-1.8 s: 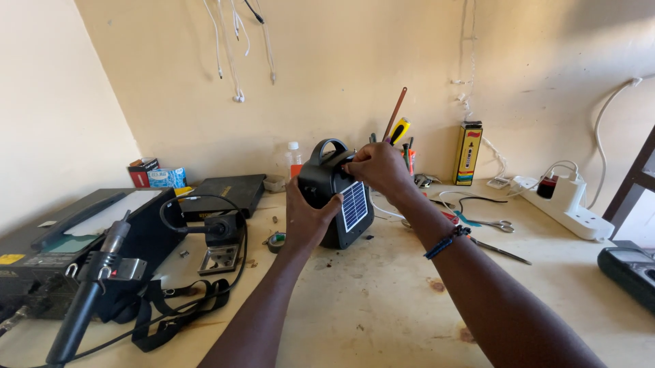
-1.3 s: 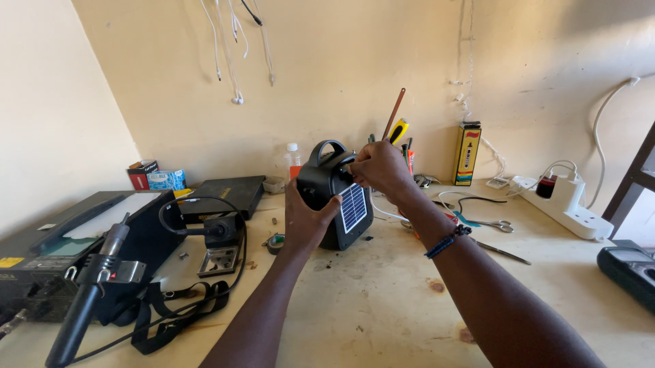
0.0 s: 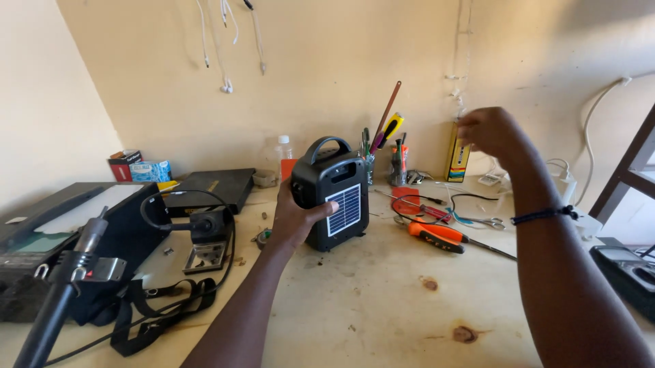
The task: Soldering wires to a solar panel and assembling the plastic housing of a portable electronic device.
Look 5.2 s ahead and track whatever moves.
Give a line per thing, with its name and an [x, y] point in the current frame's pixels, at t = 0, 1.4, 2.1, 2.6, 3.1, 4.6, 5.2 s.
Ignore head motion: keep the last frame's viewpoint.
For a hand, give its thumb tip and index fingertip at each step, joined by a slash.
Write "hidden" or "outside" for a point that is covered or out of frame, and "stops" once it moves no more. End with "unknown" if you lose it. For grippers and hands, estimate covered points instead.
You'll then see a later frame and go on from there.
black portable speaker with solar panel: [331, 198] [293, 170] [305, 179] [329, 193] [338, 197] stops
white charging cable: [481, 199] [528, 248] stops
left hand: [338, 211]/[306, 179] [316, 174]/[264, 174] [313, 186]/[268, 175] [330, 209]/[296, 174] [340, 225]/[305, 175] [354, 211]/[304, 179] [353, 210]/[304, 177]
right hand: [458, 129]/[457, 123] [330, 194]/[324, 184] [378, 160]/[373, 161] [359, 188]/[355, 145] [369, 194]/[360, 147] [352, 168]/[343, 164] [360, 170]/[348, 165]

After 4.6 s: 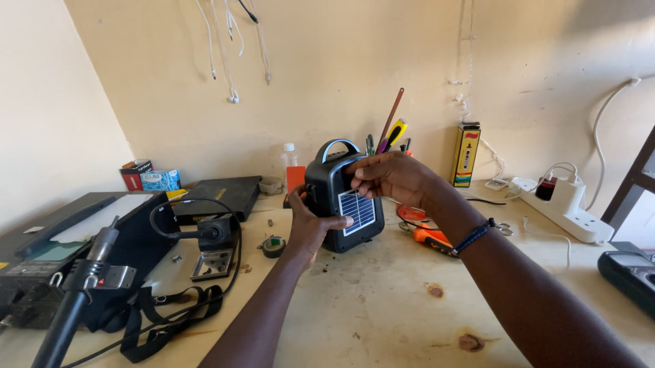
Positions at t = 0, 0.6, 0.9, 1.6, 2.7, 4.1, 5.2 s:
black portable speaker with solar panel: [345, 200] [344, 199] [318, 185] [316, 172] [293, 175] [319, 194] [327, 203]
left hand: [359, 216]/[310, 185] [358, 216]/[309, 183] [317, 186]/[299, 178] [320, 175]/[297, 173] [291, 175]/[284, 170] [292, 177]/[287, 188] [323, 185]/[297, 180]
right hand: [357, 174]/[348, 170] [365, 175]/[353, 171] [400, 146]/[392, 145] [316, 218]/[344, 173] [344, 223]/[351, 206] [321, 226]/[338, 188] [356, 238]/[340, 197]

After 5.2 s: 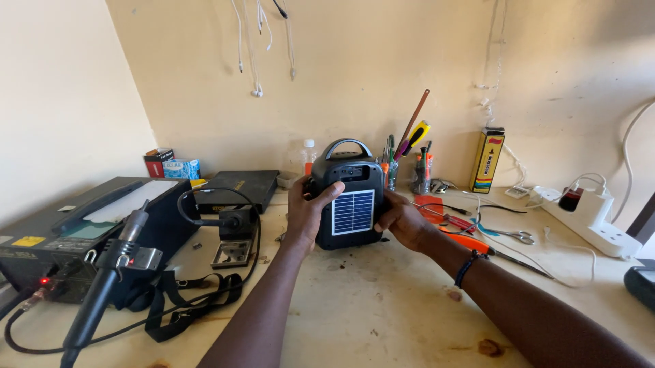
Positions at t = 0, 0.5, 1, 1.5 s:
left hand: [346, 182]/[319, 175] [360, 185]/[317, 178] [347, 188]/[313, 178] [344, 191]/[316, 177]
right hand: [375, 236]/[360, 195] [347, 176]/[374, 153] [337, 172]/[365, 155] [338, 172]/[367, 155]

